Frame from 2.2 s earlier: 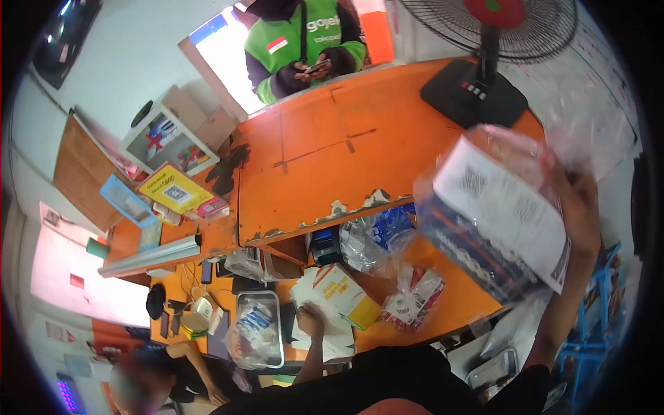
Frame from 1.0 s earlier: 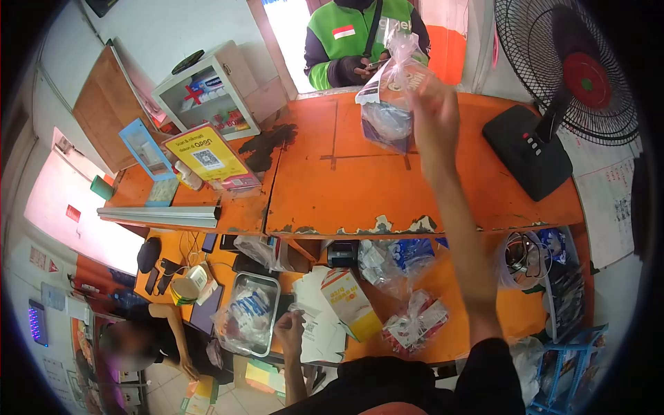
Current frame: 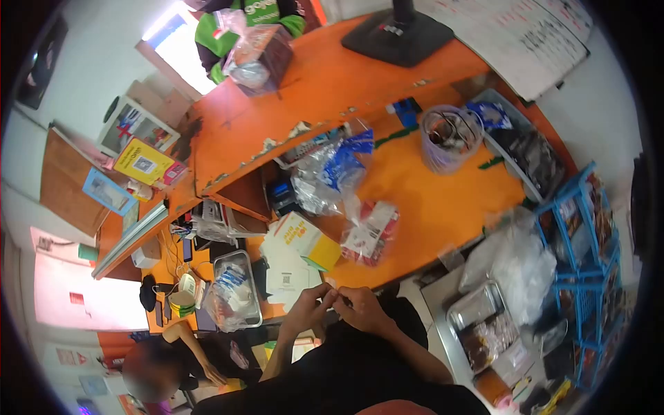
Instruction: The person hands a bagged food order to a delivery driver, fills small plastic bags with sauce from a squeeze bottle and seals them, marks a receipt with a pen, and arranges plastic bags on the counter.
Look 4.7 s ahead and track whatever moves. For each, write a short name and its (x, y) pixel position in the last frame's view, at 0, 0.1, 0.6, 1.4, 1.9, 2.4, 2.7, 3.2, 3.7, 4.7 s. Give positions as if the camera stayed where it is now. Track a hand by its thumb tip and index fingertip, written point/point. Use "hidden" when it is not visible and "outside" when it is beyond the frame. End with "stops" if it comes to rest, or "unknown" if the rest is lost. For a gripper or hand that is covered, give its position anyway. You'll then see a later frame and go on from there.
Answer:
sauce squeeze bottle with pink cap: (494, 390) (494, 390) (494, 390) (494, 390) (494, 390) (510, 397) (520, 402) outside stops
small clear zip bag: (334, 290) (333, 297) (359, 354) outside outside outside outside outside stops
left hand: (335, 294)/(335, 299) (337, 302)/(337, 308) (360, 360)/(353, 365) outside outside outside outside outside outside outside
right hand: (335, 302)/(341, 301) (337, 310)/(342, 309) (370, 365)/(379, 361) outside/(468, 408) (507, 395)/(491, 397) (525, 388)/(507, 378) (547, 397)/(530, 373) outside/(526, 397) outside/(528, 404) outside/(531, 410)

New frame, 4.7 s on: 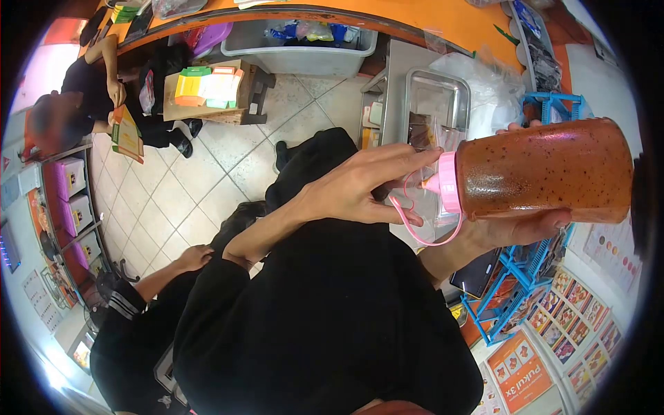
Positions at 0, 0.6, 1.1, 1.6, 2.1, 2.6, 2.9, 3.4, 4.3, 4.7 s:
sauce squeeze bottle with pink cap: (537, 172) (521, 159) (463, 201) (420, 226) stops
small clear zip bag: (411, 192) (422, 167) (473, 129) (523, 190) (460, 266) (418, 197) (361, 132) (395, 79) (386, 51) (376, 47)
left hand: (408, 216)/(438, 151) (425, 204)/(434, 132) (491, 97)/(487, 127) (531, 194)/(514, 200) (467, 273)/(457, 267) (435, 197)/(425, 192) (381, 136)/(374, 130) (411, 79)/(402, 77) (390, 51)/(390, 50) (381, 47)/(388, 44)
right hand: (567, 237)/(571, 151) (549, 183)/(523, 140) (469, 218)/(470, 192) (404, 229)/(409, 208) (449, 276)/(451, 271) (401, 216)/(403, 206) (349, 151)/(350, 141) (386, 88)/(382, 84) (384, 53)/(383, 57) (376, 44)/(374, 48)

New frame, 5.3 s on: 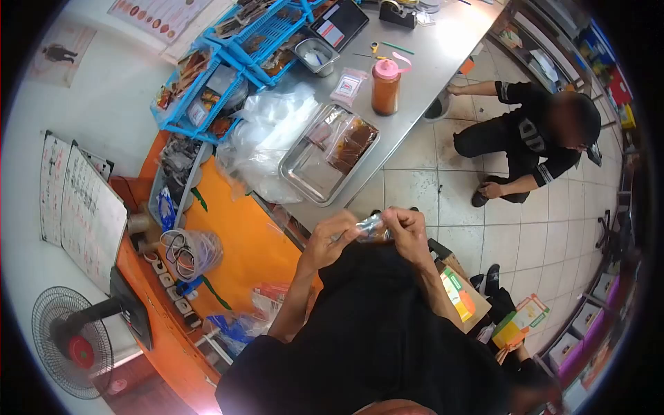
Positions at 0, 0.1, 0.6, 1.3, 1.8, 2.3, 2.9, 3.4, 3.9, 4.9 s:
small clear zip bag: (372, 228) (366, 208) (333, 138) (340, 141) (338, 132) (331, 139) hidden hidden hidden hidden
small clear zip bag: hidden hidden hidden hidden hidden (385, 70) (446, 16) (475, 40) (473, 45) (471, 47)
left hand: (358, 227)/(360, 231) (350, 204)/(354, 209) (331, 142)/(321, 143) (347, 149)/(331, 155) (347, 129)/(331, 138) (321, 139)/(312, 148) (436, 7)/(431, 8) (466, 31)/(466, 35) (469, 46)/(466, 50) (463, 51)/(456, 54)
right hand: (385, 213)/(380, 225) (392, 195)/(384, 202) (432, 180)/(426, 175) (420, 148)/(416, 149) (433, 71)/(429, 75) (384, 71)/(386, 68) (453, 17)/(450, 24) (490, 44)/(480, 46) (480, 48)/(482, 51) (475, 50)/(479, 57)

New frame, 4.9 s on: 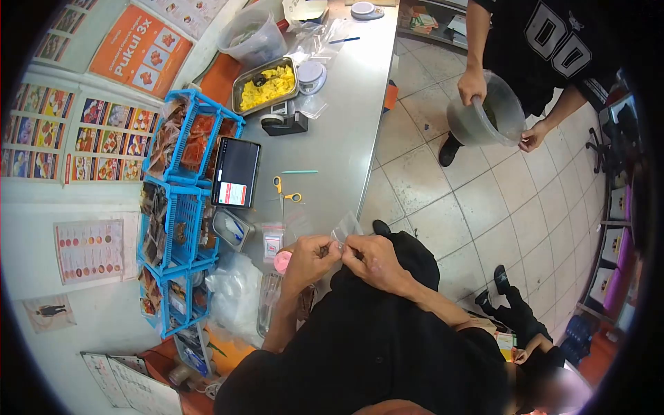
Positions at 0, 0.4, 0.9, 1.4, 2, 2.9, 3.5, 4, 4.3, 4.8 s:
small clear zip bag: (345, 232) (343, 233) (345, 234) (354, 233) (348, 238) (350, 233) (336, 259) (308, 281) (254, 316) (268, 308)
left hand: (337, 244)/(331, 253) (337, 247)/(326, 253) (344, 241)/(340, 252) (347, 234)/(346, 253) (345, 238)/(343, 247) (354, 245)/(340, 251) (347, 274)/(331, 240) (323, 289)/(300, 266) (277, 312)/(247, 303) (284, 304)/(258, 296)
right hand: (347, 250)/(356, 253) (345, 250)/(357, 253) (348, 248)/(355, 252) (358, 236)/(366, 251) (351, 242)/(360, 251) (347, 237)/(340, 212) (333, 256)/(324, 236) (316, 268)/(307, 259) (309, 235)/(312, 255) (280, 225)/(278, 244)

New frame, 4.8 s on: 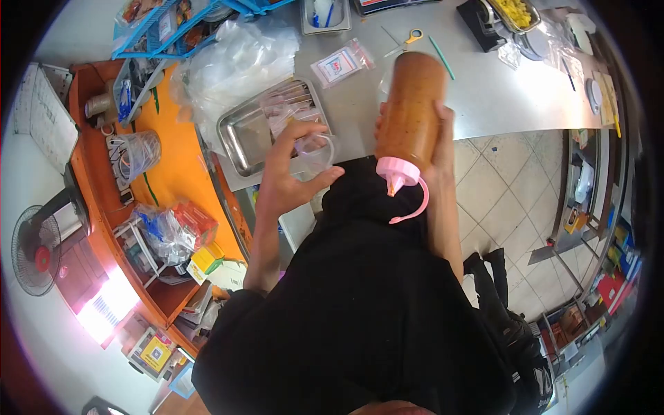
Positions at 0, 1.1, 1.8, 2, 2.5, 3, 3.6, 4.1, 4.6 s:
sauce squeeze bottle with pink cap: (410, 117) (565, 209) (572, 204) (573, 204) (582, 196) (484, 138) (451, 100) stops
small clear zip bag: (314, 154) (451, 199) (456, 196) (457, 197) (437, 187) (401, 133) (428, 135) (493, 226) (489, 237)
left hand: (340, 170)/(319, 126) (444, 224)/(472, 189) (446, 202)/(462, 206) (450, 200)/(464, 205) (442, 175)/(443, 185) (385, 110)/(429, 113) (439, 136)/(435, 131) (503, 223)/(495, 207) (497, 222)/(495, 218)
right hand: (441, 101)/(394, 97) (560, 279)/(572, 204) (577, 258)/(583, 191) (579, 260)/(586, 193) (580, 230)/(577, 172) (512, 144)/(481, 117) (490, 158)/(477, 149) (501, 241)/(502, 229) (498, 251)/(496, 239)

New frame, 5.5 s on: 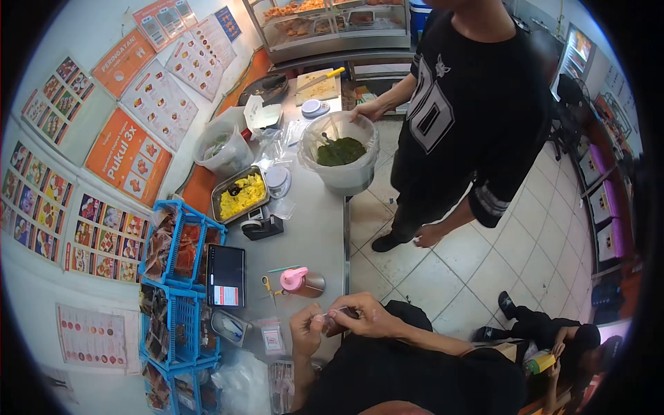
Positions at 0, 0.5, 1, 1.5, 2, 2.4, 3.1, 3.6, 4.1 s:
small clear zip bag: (331, 322) (326, 329) (328, 327) (279, 382) (298, 377) (294, 377) hidden hidden hidden
small clear zip bag: (284, 308) (284, 308) (284, 308) (284, 308) (284, 308) (282, 304) (276, 331) (299, 341) (307, 329)
left hand: (319, 314)/(323, 324) (318, 324)/(318, 330) (312, 332)/(318, 332) (279, 384)/(282, 379) (299, 383)/(297, 387) (297, 386)/(293, 391) (282, 333)/(287, 332) (297, 340)/(298, 342) (309, 340)/(312, 341)
right hand: (334, 316)/(333, 316) (327, 325)/(331, 326) (323, 310)/(336, 323) (300, 327)/(306, 332) (299, 339)/(306, 339) (289, 304)/(284, 299) (287, 334)/(283, 329) (309, 339)/(310, 340) (315, 340)/(318, 340)

